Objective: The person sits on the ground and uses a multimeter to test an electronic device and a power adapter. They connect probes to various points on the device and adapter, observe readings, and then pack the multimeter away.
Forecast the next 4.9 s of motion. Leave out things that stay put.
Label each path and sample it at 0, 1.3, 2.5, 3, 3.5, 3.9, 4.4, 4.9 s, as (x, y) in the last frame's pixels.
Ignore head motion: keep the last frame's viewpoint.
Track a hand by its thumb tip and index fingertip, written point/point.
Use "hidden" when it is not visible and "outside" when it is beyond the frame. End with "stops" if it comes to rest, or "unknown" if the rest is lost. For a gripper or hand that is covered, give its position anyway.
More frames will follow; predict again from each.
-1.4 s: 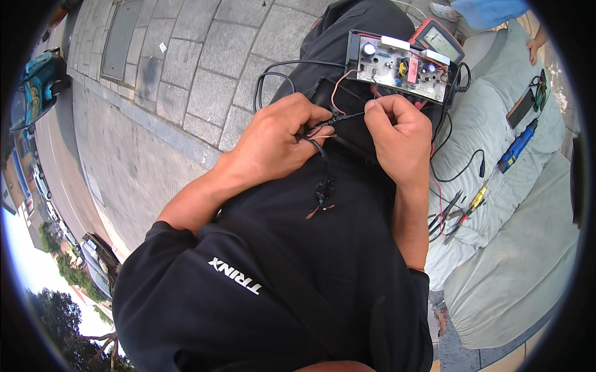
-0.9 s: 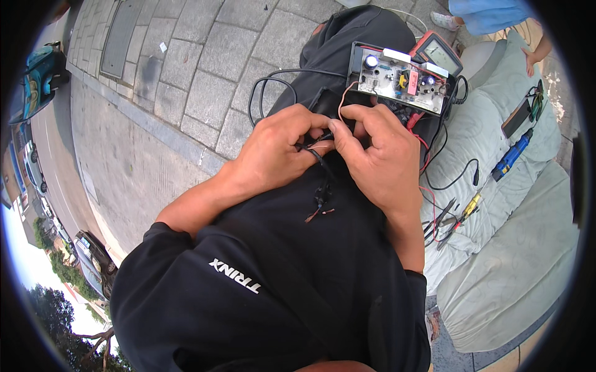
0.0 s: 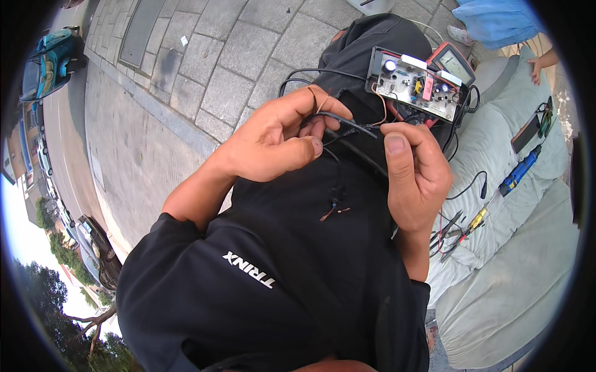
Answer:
open charger with exposed circuit board: (416, 86) (416, 86) (444, 94) (441, 94) (444, 92) (445, 91) (450, 88) (450, 88)
cut black charger cable: (324, 117) (240, 71) (249, 51) (234, 18) outside (284, 25) (343, 37) (343, 54)
left hand: (316, 143)/(317, 132) (125, 23)/outside outside unknown
right hand: (386, 138)/(389, 128) (365, 146)/(370, 133) (456, 137)/(481, 99) (458, 136)/(482, 99) (455, 134)/(486, 99) (457, 141)/(494, 106) (405, 114)/(412, 102) (378, 74)/(385, 76)

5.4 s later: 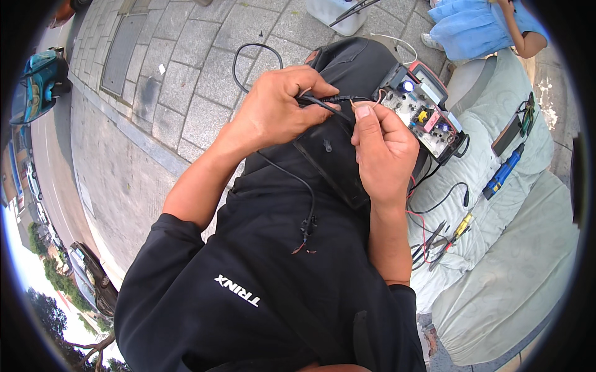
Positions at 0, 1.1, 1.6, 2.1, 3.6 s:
cut black charger cable: (312, 100) (318, 100) (313, 100) (262, 106) (295, 118)
black power cord with two-prong plug: (261, 154) (261, 154) (261, 154) (261, 154) (328, 208)
left hand: (327, 109)/(329, 93) (331, 107)/(329, 92) (333, 111)/(333, 92) (251, 51)/(272, 16) (314, 157)/(327, 147)
right hand: (364, 109)/(354, 107) (359, 114)/(354, 114) (365, 111)/(360, 112) (367, 115)/(364, 105) (359, 232)/(350, 223)

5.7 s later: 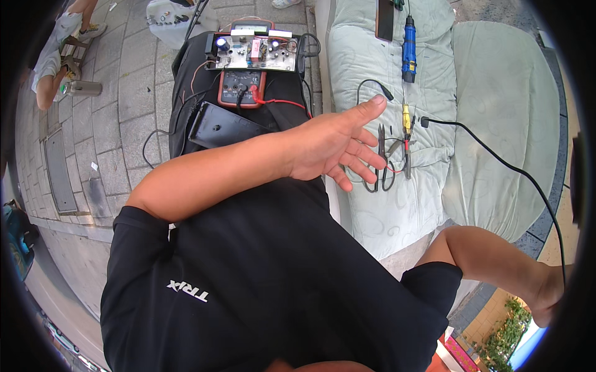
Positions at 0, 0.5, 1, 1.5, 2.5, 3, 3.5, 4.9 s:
black power cord with two-prong plug: hidden hidden (427, 239) (363, 135) (310, 130) (273, 129) (203, 153) (83, 182)
left hand: (381, 109)/(372, 149) (384, 105)/(383, 136) (405, 154)/(408, 147) (330, 130)/(345, 122) (298, 127)/(307, 124) (276, 120)/(280, 109) (234, 145)/(241, 134) (48, 192)/(57, 177)

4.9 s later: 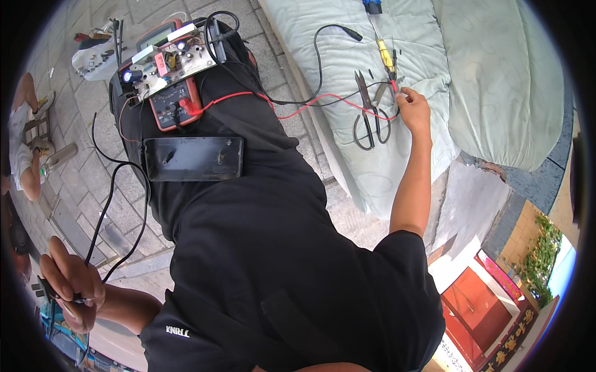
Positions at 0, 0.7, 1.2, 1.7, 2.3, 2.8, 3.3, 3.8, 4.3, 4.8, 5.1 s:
black power cord with two-prong plug: (91, 260) (112, 211) (116, 196) (113, 226) (97, 232) (90, 232) (86, 232) (146, 205) (145, 190) (150, 187) (145, 197)
red multimeter probe: (395, 87) (307, 86) (232, 146) (213, 164) (169, 186) (154, 180) (118, 187) (224, 177) (213, 165) (216, 168) (194, 181)
black multimeter probe: (395, 63) (395, 63) (395, 63) (395, 63) (395, 63) (358, 61) (437, 86) (80, 187) (93, 209) (139, 184) (151, 185)
left hand: (69, 307)/(68, 287) (132, 216)/(139, 200) (137, 199)/(136, 181) (131, 212)/(131, 204) (95, 225)/(99, 215) (83, 223)/(92, 210) (71, 227)/(79, 217) (157, 199)/(161, 201) (156, 184)/(163, 185) (162, 184)/(168, 181) (155, 188)/(163, 188)
right hand: (399, 95)/(402, 93) (286, 108)/(285, 80) (223, 165)/(208, 148) (213, 184)/(205, 166) (404, 75)/(402, 76) (385, 60)/(378, 50) (442, 74)/(441, 67) (273, 105)/(240, 61) (188, 147)/(181, 133) (167, 179)/(150, 166) (170, 185)/(153, 171)

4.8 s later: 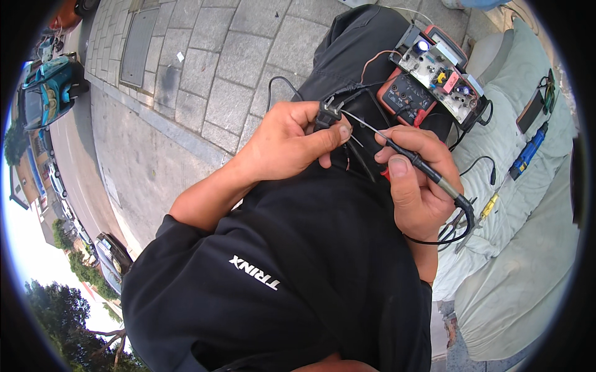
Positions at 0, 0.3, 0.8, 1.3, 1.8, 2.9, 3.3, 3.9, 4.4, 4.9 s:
open charger with exposed circuit board: (442, 79) (442, 79) (442, 79) (435, 75) (429, 87) (408, 127) stops
black power cord with two-prong plug: (326, 119) (321, 123) (320, 124) (325, 115) (328, 128) (336, 142) (329, 147) (332, 145) (332, 146) (336, 134)
red multimeter probe: (384, 172) (364, 160) (388, 178) (392, 175) (393, 189) (388, 202) (376, 193) (365, 175) (363, 174) (388, 198)
black multimeter probe: (424, 167) (416, 169) (494, 160) (481, 101) (481, 116) (464, 206) (420, 211) (420, 208) (414, 211) (427, 213)
left hand: (345, 133)/(346, 135) (345, 134)/(343, 138) (344, 134)/(343, 139) (346, 129)/(343, 134) (350, 145)/(347, 146) (351, 160)/(349, 163) (348, 162)/(344, 164) (349, 162)/(341, 165) (350, 161)/(340, 165) (353, 148)/(348, 152)
right hand: (392, 160)/(394, 136) (381, 161)/(387, 139) (428, 177)/(439, 155) (447, 125)/(465, 93) (444, 133)/(461, 105) (450, 229)/(444, 184) (388, 203)/(387, 179) (384, 200)/(383, 177) (378, 198)/(381, 176) (403, 200)/(402, 179)

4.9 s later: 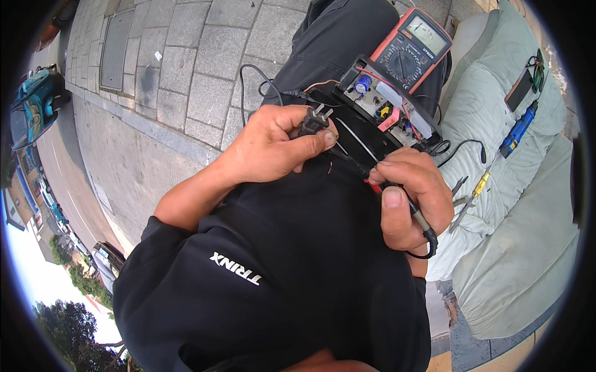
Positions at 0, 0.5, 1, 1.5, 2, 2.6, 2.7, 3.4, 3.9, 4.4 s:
red multimeter probe: (373, 185) (366, 177) (343, 158) (335, 162) (336, 158) (343, 156) stops
black multimeter probe: (410, 205) (401, 195) (394, 192) (385, 196) (387, 200) (393, 193) stops
right hand: (387, 188)/(385, 165) (382, 181)/(373, 158) (369, 181)/(365, 158) (363, 181)/(358, 158) (364, 180)/(359, 158) (372, 175)/(367, 153) stops

